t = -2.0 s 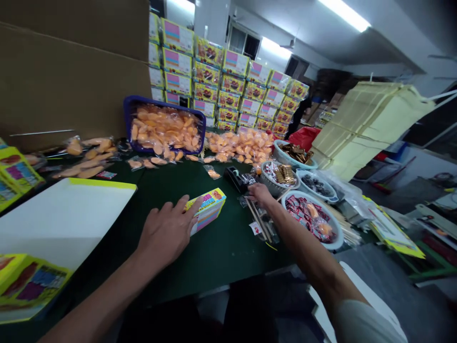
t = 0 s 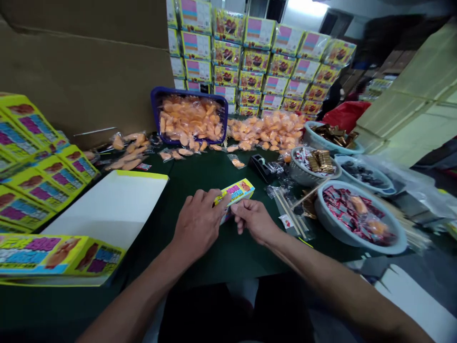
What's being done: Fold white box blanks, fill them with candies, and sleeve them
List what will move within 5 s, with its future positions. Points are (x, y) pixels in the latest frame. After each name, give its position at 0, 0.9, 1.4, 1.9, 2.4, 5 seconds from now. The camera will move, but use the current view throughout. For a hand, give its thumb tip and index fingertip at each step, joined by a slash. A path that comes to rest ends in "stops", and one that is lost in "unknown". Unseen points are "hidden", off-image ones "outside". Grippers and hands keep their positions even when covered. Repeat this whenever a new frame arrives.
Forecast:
yellow printed candy box: (232, 197) (243, 245) (243, 249) (242, 242) (83, 202) hidden
left hand: (220, 210)/(230, 196) (215, 263)/(189, 235) (221, 256)/(204, 227) (211, 282)/(177, 245) outside (270, 295)/(274, 281)
right hand: (231, 205)/(238, 217) (285, 240)/(283, 223) (271, 245)/(272, 223) (256, 247)/(275, 203) (107, 214)/(142, 166) outside

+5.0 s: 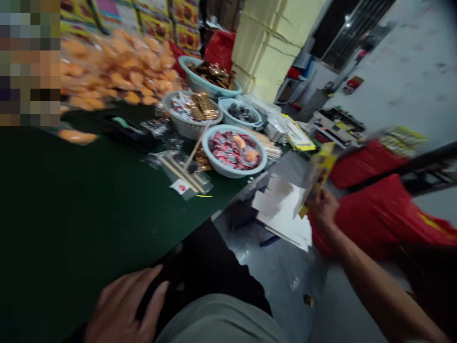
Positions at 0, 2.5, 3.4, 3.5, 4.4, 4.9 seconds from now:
white and yellow box blank: (318, 176) (55, 297) (49, 268) (60, 257) (77, 252) (62, 255)
left hand: (164, 287)/(165, 271) (31, 276)/(37, 257) outside outside outside outside
right hand: (320, 191)/(314, 196) (101, 288)/(80, 278) (118, 292)/(118, 277) unknown

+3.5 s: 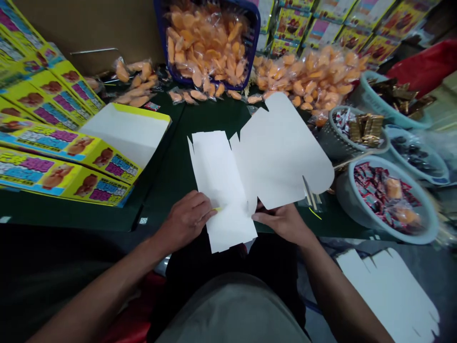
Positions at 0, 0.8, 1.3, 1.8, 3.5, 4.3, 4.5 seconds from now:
white and yellow box blank: (239, 181) (242, 184) (243, 181) (241, 172) (239, 170) (231, 165) (231, 165)
left hand: (213, 212)/(213, 214) (202, 226)/(218, 210) (212, 229)/(223, 212) (218, 208)/(221, 211) (245, 210)/(245, 204) (250, 205)/(247, 196) (249, 205)/(248, 198)

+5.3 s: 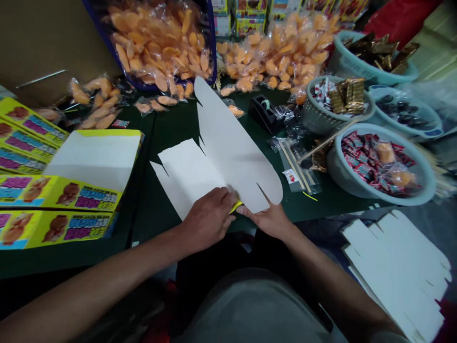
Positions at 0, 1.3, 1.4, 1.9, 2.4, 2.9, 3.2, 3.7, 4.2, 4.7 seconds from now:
white and yellow box blank: (213, 171) (232, 176) (231, 176) (230, 176) (229, 175) (226, 173) (222, 176) (216, 174) (216, 175) (221, 176)
left hand: (233, 216)/(237, 207) (227, 218)/(231, 220) (225, 218)/(232, 218) (218, 222)/(229, 216) (206, 219)/(212, 218) (211, 219)/(209, 222) (212, 221)/(218, 216) (229, 213)/(230, 208) (230, 210)/(233, 210) (234, 216)/(235, 209)

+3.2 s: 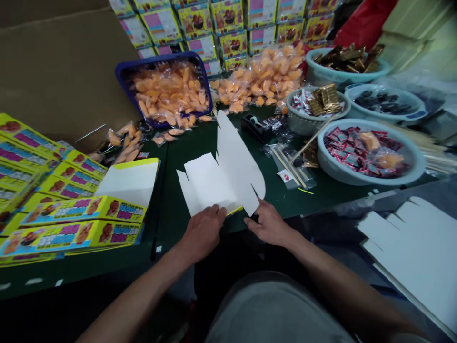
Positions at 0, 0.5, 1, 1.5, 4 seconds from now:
white and yellow box blank: (223, 183) (217, 182) (217, 183) (221, 182) (249, 242)
left hand: (219, 222)/(224, 218) (233, 214)/(234, 210) (234, 212)/(237, 212) (237, 215)/(238, 210) (208, 212)/(211, 205)
right hand: (248, 219)/(243, 213) (248, 217)/(237, 203) (253, 216)/(239, 197) (251, 218)/(240, 205) unknown

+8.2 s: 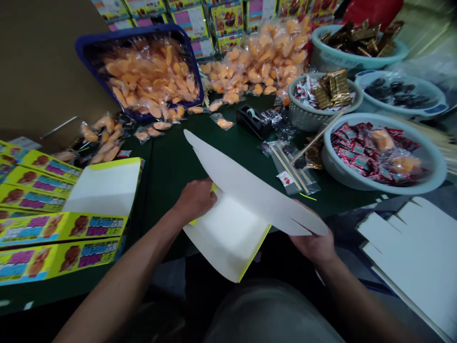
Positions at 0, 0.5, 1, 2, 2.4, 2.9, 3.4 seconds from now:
white and yellow box blank: (239, 214) (232, 206) (228, 205) (226, 211) (227, 210) (226, 209) (227, 206)
left hand: (209, 193)/(211, 188) (206, 191)/(209, 181) (201, 197)/(210, 179) (195, 213)/(196, 193) (193, 218)/(194, 207) (188, 220)/(193, 198) (193, 219)/(190, 204)
right hand: (304, 215)/(278, 199) (262, 215)/(260, 211) (261, 213)/(256, 208) (262, 211)/(259, 204) (262, 211)/(259, 202) (262, 211)/(259, 207) (260, 206)/(258, 203)

